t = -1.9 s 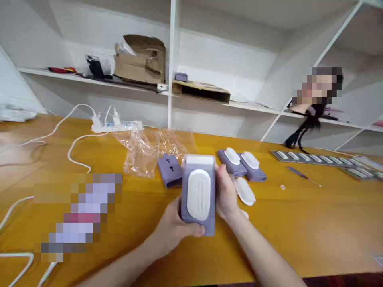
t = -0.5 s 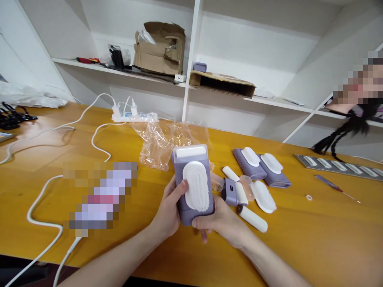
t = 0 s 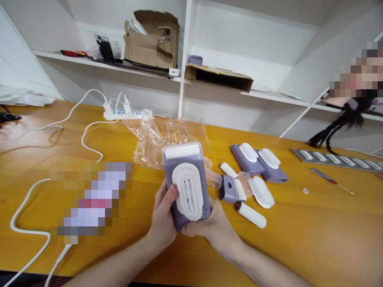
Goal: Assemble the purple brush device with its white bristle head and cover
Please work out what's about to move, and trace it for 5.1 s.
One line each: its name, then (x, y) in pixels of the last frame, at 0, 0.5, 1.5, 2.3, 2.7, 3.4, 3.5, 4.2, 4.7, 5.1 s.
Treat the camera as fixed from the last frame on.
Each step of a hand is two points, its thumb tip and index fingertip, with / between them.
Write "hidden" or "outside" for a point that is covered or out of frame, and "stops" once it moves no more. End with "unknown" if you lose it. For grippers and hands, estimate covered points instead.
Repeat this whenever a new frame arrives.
purple brush device with white bristle head: (187, 187) (190, 185) (191, 185) (184, 193) (182, 192) (182, 188) (181, 189) (182, 196) (183, 190) (187, 185)
clear plastic end cap: (182, 151) (189, 151) (190, 150) (180, 153) (176, 151) (174, 151) (173, 152) (180, 155) (177, 153) (181, 148)
left hand: (177, 181)/(180, 185) (182, 177)/(185, 177) (177, 173)/(185, 179) (171, 156)/(197, 169) (169, 157)/(191, 165) (165, 157)/(189, 167) (164, 160)/(188, 167) (168, 163)/(193, 173) (166, 159)/(195, 165) (175, 164)/(196, 172)
right hand: (181, 232)/(185, 207) (182, 229)/(183, 203) (183, 232)/(187, 211) (185, 238)/(190, 228) (185, 238)/(197, 229) (187, 221)/(192, 215) (188, 222)/(188, 214) (183, 240)/(185, 225) (188, 226)/(190, 215) (190, 221)/(200, 217)

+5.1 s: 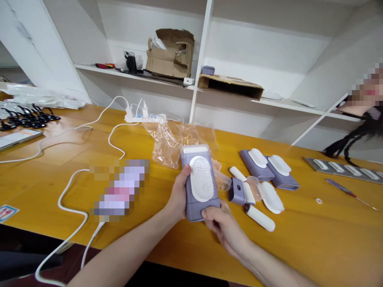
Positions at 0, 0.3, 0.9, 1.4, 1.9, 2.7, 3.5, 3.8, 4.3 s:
purple brush device with white bristle head: (200, 183) (202, 185) (219, 167) (217, 171) stops
clear plastic end cap: (196, 150) (204, 152) (223, 139) (222, 141) (222, 142) (220, 140) stops
left hand: (190, 164)/(209, 172) (195, 163)/(211, 173) (205, 178)/(202, 162) (215, 197)/(201, 163) (218, 201)/(200, 163) (221, 203)/(207, 165) (218, 199)/(213, 173) (213, 197)/(208, 171) (160, 173)/(156, 155)
right hand: (203, 215)/(212, 212) (202, 221)/(211, 221) (217, 186)/(218, 192) (224, 191)/(209, 185) (223, 189)/(212, 184) (223, 186)/(212, 185) (221, 188)/(211, 180) (224, 184)/(214, 180) (227, 185)/(217, 182)

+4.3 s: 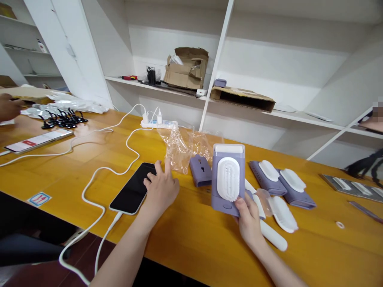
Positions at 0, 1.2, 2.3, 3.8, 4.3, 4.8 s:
purple brush device with white bristle head: (229, 179) (219, 189) (237, 207) (236, 209) (238, 210) (236, 206)
clear plastic end cap: (229, 149) (221, 158) (250, 174) (243, 172) (245, 173) (250, 173)
left hand: (171, 177)/(168, 160) (223, 218)/(219, 192) (237, 243)/(232, 218) (240, 256)/(233, 243) (240, 254)/(232, 238) (237, 240)/(228, 228)
right hand: (236, 194)/(225, 191) (233, 194)/(219, 189) (270, 185)/(230, 178) (275, 179)/(224, 175) (271, 180)/(227, 175) unknown

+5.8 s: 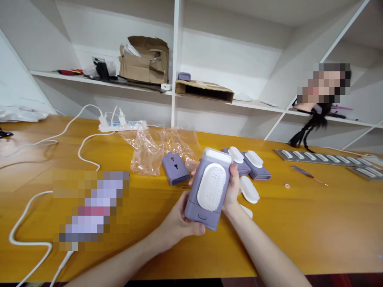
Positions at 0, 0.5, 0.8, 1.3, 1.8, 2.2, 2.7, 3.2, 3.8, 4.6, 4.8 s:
purple brush device with white bristle head: (209, 189) (205, 194) (203, 196) (205, 197) (200, 193) (180, 172) (176, 184) (174, 200) (172, 200) (173, 197) (170, 197)
clear plastic end cap: (218, 156) (209, 160) (204, 161) (207, 162) (204, 159) (174, 143) (166, 154) (167, 166) (165, 163) (166, 161) (163, 160)
left hand: (206, 229)/(201, 195) (206, 229)/(205, 194) (193, 209)/(202, 192) (196, 222)/(202, 188) (200, 223)/(198, 185) (180, 192)/(178, 172) (170, 184)/(170, 174) (159, 170)/(183, 175) (152, 170)/(181, 175) (154, 164)/(183, 175) (150, 164)/(179, 174)
right hand: (234, 161)/(203, 162) (225, 162)/(192, 167) (221, 163)/(189, 169) (225, 162)/(190, 167) (220, 162)/(194, 164) (183, 200)/(183, 182) (180, 216)/(180, 204) (177, 235)/(177, 225) (176, 241)/(175, 225) (177, 235)/(181, 226) (178, 235)/(180, 225)

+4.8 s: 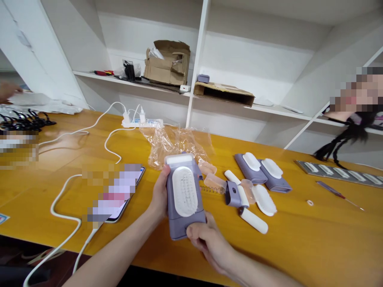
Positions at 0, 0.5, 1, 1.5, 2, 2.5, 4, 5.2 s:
purple brush device with white bristle head: (185, 196) (187, 193) (194, 178) (195, 189) (195, 193) (191, 194) (213, 191) (203, 202)
clear plastic end cap: (180, 159) (181, 159) (169, 162) (168, 187) (168, 189) (166, 184) (169, 176) (175, 187)
left hand: (168, 162)/(195, 175) (171, 162)/(196, 168) (168, 165)/(176, 163) (174, 167)/(179, 174) (170, 168)/(176, 172) (165, 166)/(173, 171) (168, 165)/(175, 171) (180, 175)/(184, 179)
right hand: (190, 234)/(193, 225) (188, 226)/(193, 217) (216, 186)/(215, 181) (218, 188)/(215, 171) (216, 198)/(214, 177) (214, 205)/(209, 184) (235, 198)/(233, 182) (223, 207)/(220, 190)

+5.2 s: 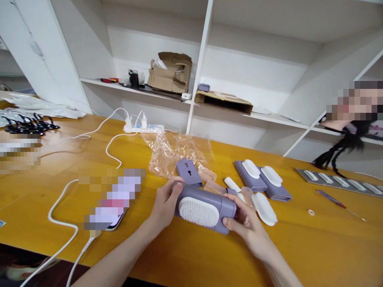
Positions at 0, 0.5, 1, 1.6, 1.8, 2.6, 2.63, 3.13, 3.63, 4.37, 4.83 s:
purple brush device with white bristle head: (203, 210) (225, 225) (234, 192) (227, 197) (216, 209) (204, 213) (204, 213) (205, 208) (206, 210) (205, 211) (202, 209)
clear plastic end cap: (175, 194) (173, 186) (171, 183) (173, 188) (170, 186) (175, 190) (175, 190) (174, 186) (175, 188) (171, 189) (169, 189)
left hand: (180, 182)/(184, 186) (180, 179)/(183, 184) (171, 178)/(170, 172) (176, 195)/(172, 182) (180, 182)/(181, 172) (179, 181)/(184, 188) (179, 181)/(184, 188) (178, 178)/(180, 192) (179, 176)/(181, 191) (171, 181)/(179, 191) (169, 177)/(178, 187)
right hand: (223, 216)/(220, 197) (251, 236)/(246, 215) (254, 206)/(251, 191) (250, 209)/(248, 194) (243, 217)/(239, 198) (227, 219)/(225, 203) (227, 219)/(225, 203) (227, 220)/(227, 200) (227, 219)/(227, 199) (226, 222)/(229, 198) (221, 223)/(218, 207)

